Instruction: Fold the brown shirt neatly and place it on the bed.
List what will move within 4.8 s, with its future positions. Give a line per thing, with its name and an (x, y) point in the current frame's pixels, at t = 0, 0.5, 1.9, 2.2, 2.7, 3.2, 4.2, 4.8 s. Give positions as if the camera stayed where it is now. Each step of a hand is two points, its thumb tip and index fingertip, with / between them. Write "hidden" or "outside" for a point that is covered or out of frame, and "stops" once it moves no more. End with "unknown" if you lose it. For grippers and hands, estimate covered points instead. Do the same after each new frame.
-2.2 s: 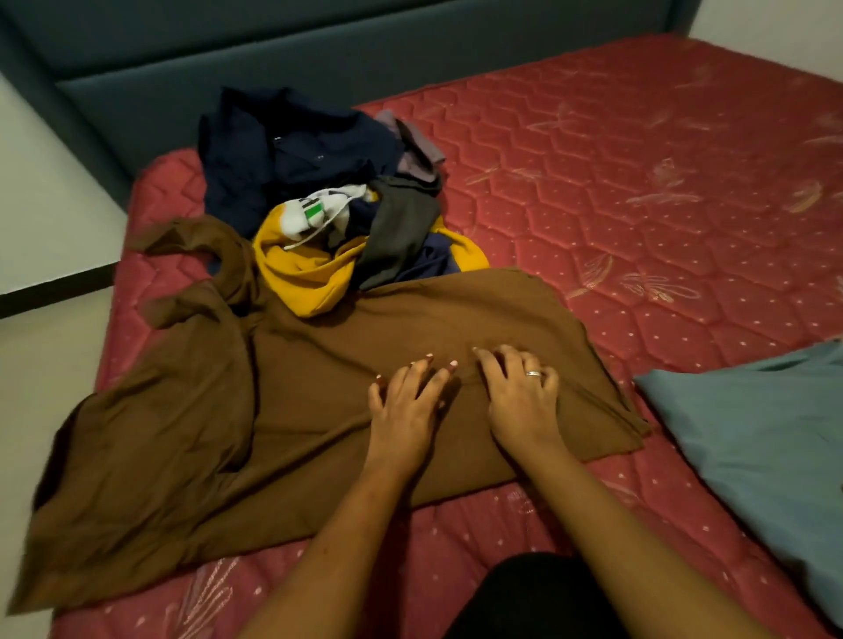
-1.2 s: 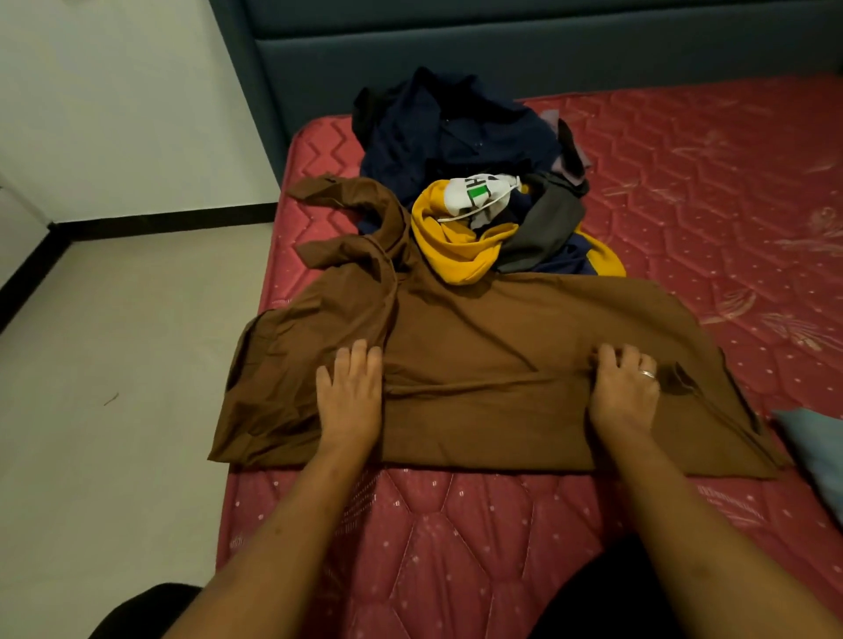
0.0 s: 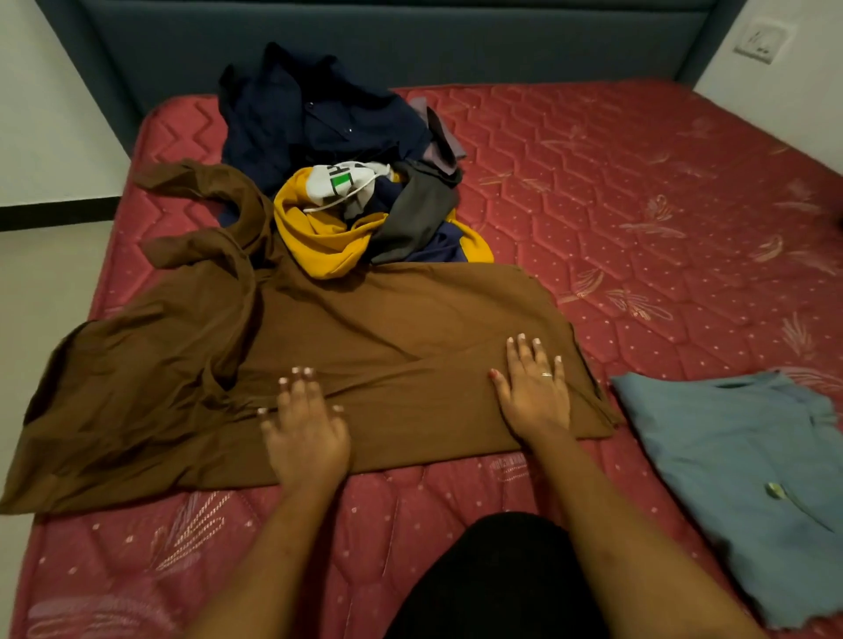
brown long-sleeved shirt: (329, 366) (324, 369) (308, 377) (316, 358) (316, 372) (306, 381) (336, 379) (341, 372)
left hand: (337, 416)/(312, 385) (463, 438)/(451, 401) (146, 455)/(123, 417) (153, 456)/(134, 411) (159, 467)/(143, 429) (206, 452)/(227, 407) (252, 490)/(242, 466) (266, 491)/(264, 486)
right hand: (494, 369)/(509, 340) (552, 389)/(561, 356) (201, 351)/(217, 323) (227, 301)/(249, 271) (347, 335)/(344, 324) (249, 344)/(267, 326) (475, 392)/(504, 362) (526, 369)/(515, 351)

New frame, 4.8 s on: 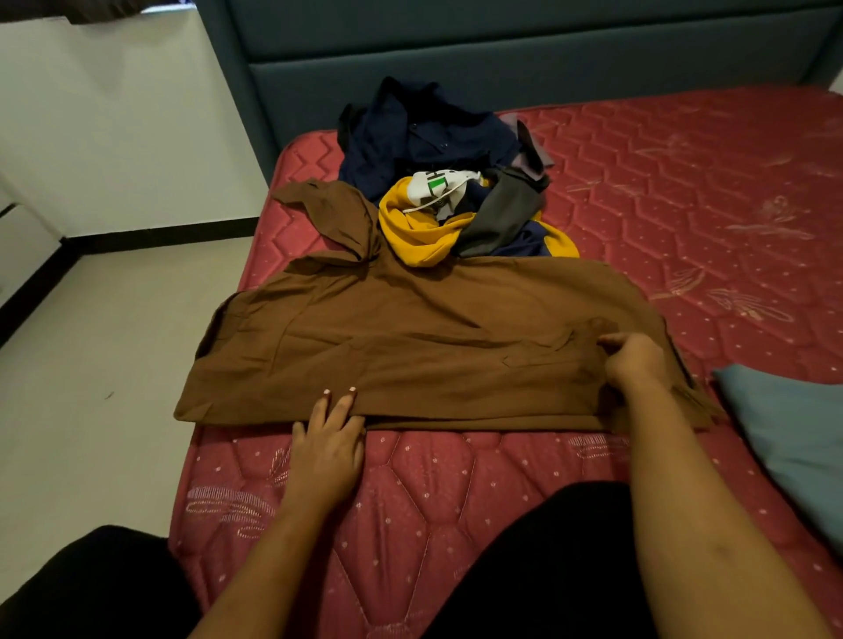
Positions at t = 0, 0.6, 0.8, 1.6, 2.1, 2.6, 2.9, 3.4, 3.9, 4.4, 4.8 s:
brown long-sleeved shirt: (428, 343) (418, 347) (407, 348) (405, 341) (418, 337) (421, 332) (423, 336) (420, 342) (426, 355) (426, 381) (438, 381)
left hand: (359, 435)/(357, 435) (231, 422)/(241, 427) (224, 416)/(222, 406) (280, 404)/(254, 376) (385, 375)/(358, 348) (496, 386)/(461, 341) (514, 422)/(490, 353) (453, 415)/(472, 367) (448, 444)/(477, 396) (376, 469)/(407, 422) (254, 449)/(277, 395)
right hand: (610, 356)/(598, 339) (457, 341)/(450, 307) (265, 406)/(267, 372) (424, 324)/(436, 297) (436, 383)/(433, 353) (580, 358)/(588, 329) (557, 404)/(565, 353) (620, 418)/(589, 378) (657, 486)/(621, 428) (664, 470)/(641, 445) (322, 440)/(324, 378)

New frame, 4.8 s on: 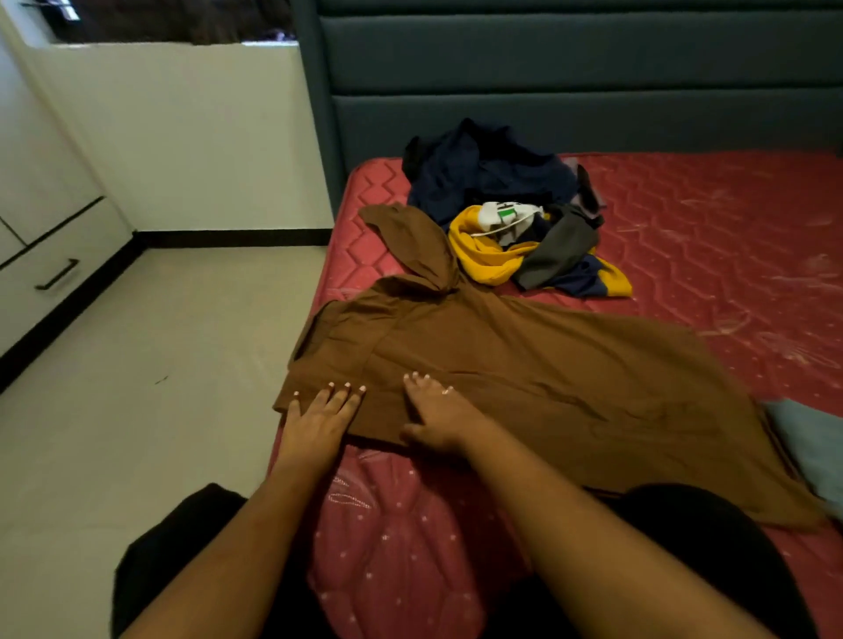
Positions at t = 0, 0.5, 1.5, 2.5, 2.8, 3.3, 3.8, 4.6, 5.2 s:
brown long-sleeved shirt: (507, 385) (491, 385) (467, 399) (487, 388) (487, 390) (472, 387) (471, 400) (475, 405) (479, 411)
left hand: (337, 429)/(360, 383) (326, 410)/(331, 385) (535, 332)/(539, 315) (558, 311)/(552, 303) (576, 311)/(569, 304) (581, 377)/(579, 377) (634, 397)/(627, 405) (637, 383)/(595, 356) (614, 374)/(601, 349)
right hand: (402, 426)/(404, 372) (350, 436)/(336, 391) (613, 337)/(609, 321) (639, 330)/(638, 321) (652, 324)/(645, 317) (697, 392)/(684, 385) (652, 382)/(646, 364) (772, 387)/(775, 395) (678, 382)/(702, 369)

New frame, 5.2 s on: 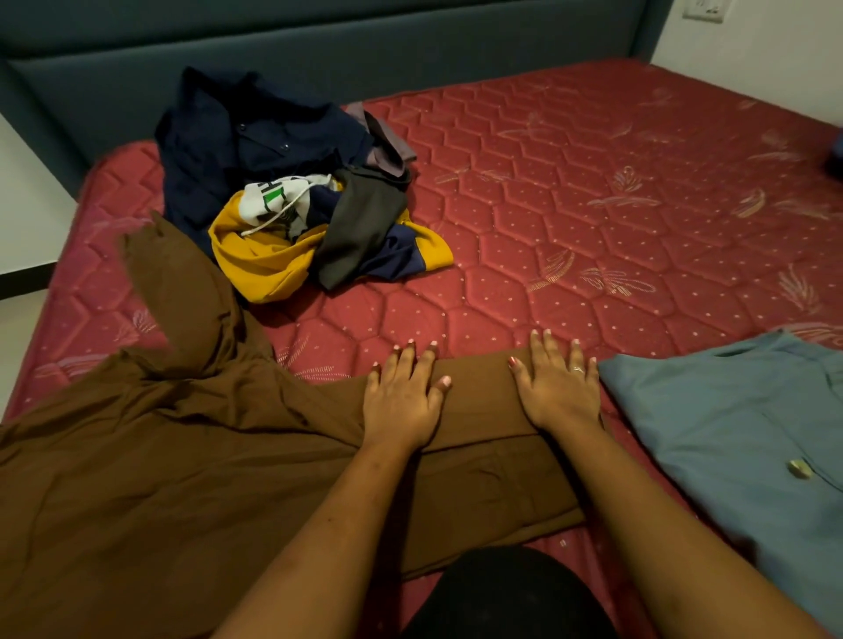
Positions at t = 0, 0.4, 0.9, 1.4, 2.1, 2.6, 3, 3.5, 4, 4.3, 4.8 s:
brown long-sleeved shirt: (290, 481) (277, 487) (231, 497) (215, 528) (217, 541) (214, 528) (223, 515) (229, 530) (275, 503) (253, 510) (262, 503)
left hand: (443, 375)/(427, 344) (201, 330)/(186, 311) (137, 346)/(144, 345) outside outside outside/(13, 423) (13, 405)/(19, 400) (21, 429)/(5, 403) (292, 425)/(278, 384) (346, 414)/(301, 388) (477, 401)/(467, 362)
right hand: (514, 360)/(537, 333) (255, 341)/(288, 333) (152, 340)/(145, 333) (39, 513)/(16, 522) (11, 512)/outside (52, 459)/(31, 433) (48, 471)/(68, 422) (105, 453)/(108, 412) (287, 432)/(281, 389) (449, 385)/(444, 349) (476, 378)/(486, 345)

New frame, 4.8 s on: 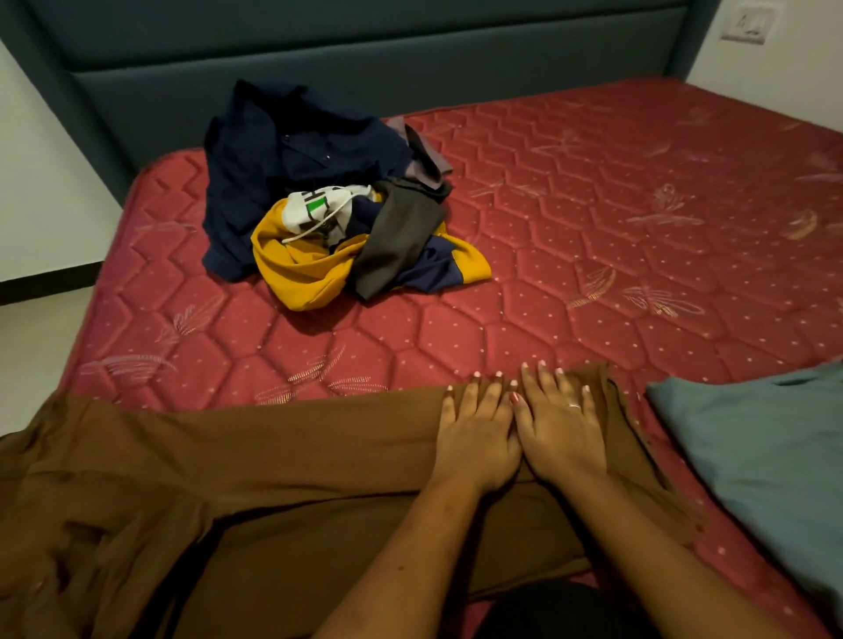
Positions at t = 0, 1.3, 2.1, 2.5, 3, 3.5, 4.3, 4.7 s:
brown long-sleeved shirt: (296, 514) (259, 529) (255, 618) (293, 612) (268, 620) (313, 535) (327, 504) (332, 502)
left hand: (519, 420)/(508, 379) (68, 496)/(54, 468) outside outside/(45, 607) (166, 469)/(176, 395) (242, 537)/(193, 450) (105, 542)/(111, 501) (66, 501)/(85, 485)
right hand: (517, 396)/(527, 362) (71, 454)/(81, 416) outside (111, 561)/outside (142, 527)/(130, 454) (363, 385)/(361, 387) (419, 358)/(450, 342) (454, 425)/(521, 399)

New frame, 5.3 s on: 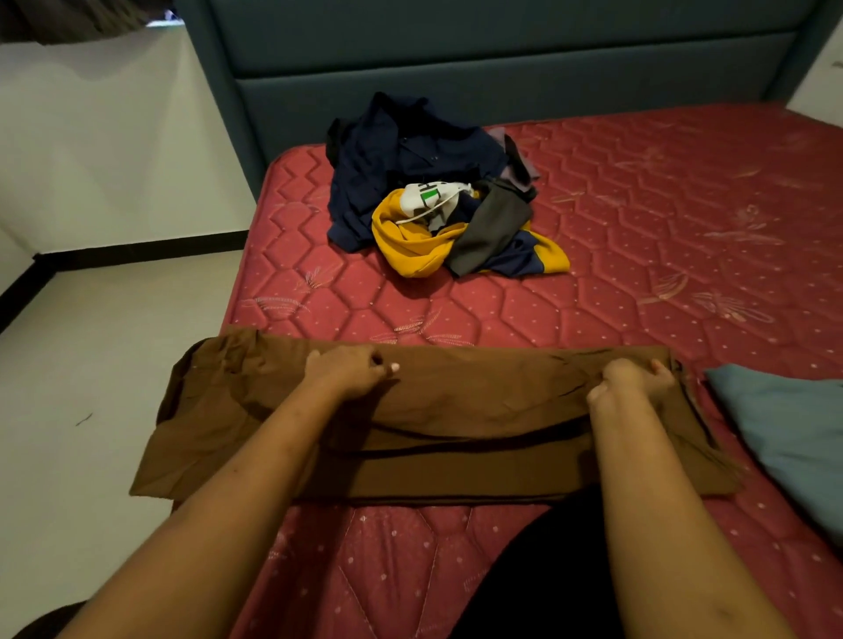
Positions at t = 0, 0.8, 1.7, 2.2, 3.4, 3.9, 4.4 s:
brown long-sleeved shirt: (428, 422) (426, 422) (420, 430) (405, 426) (444, 420) (410, 419) (413, 429)
left hand: (399, 364)/(383, 360) (437, 352)/(426, 352) (335, 332)/(327, 319) (511, 375)/(500, 345) (365, 364)/(354, 335) (301, 360)/(284, 333) (478, 385)/(461, 355)
right hand: (636, 367)/(667, 353) (510, 374)/(508, 359) (427, 360)/(433, 355) (545, 352)/(559, 351) (363, 376)/(372, 342) (368, 376)/(376, 343) (521, 369)/(520, 337)

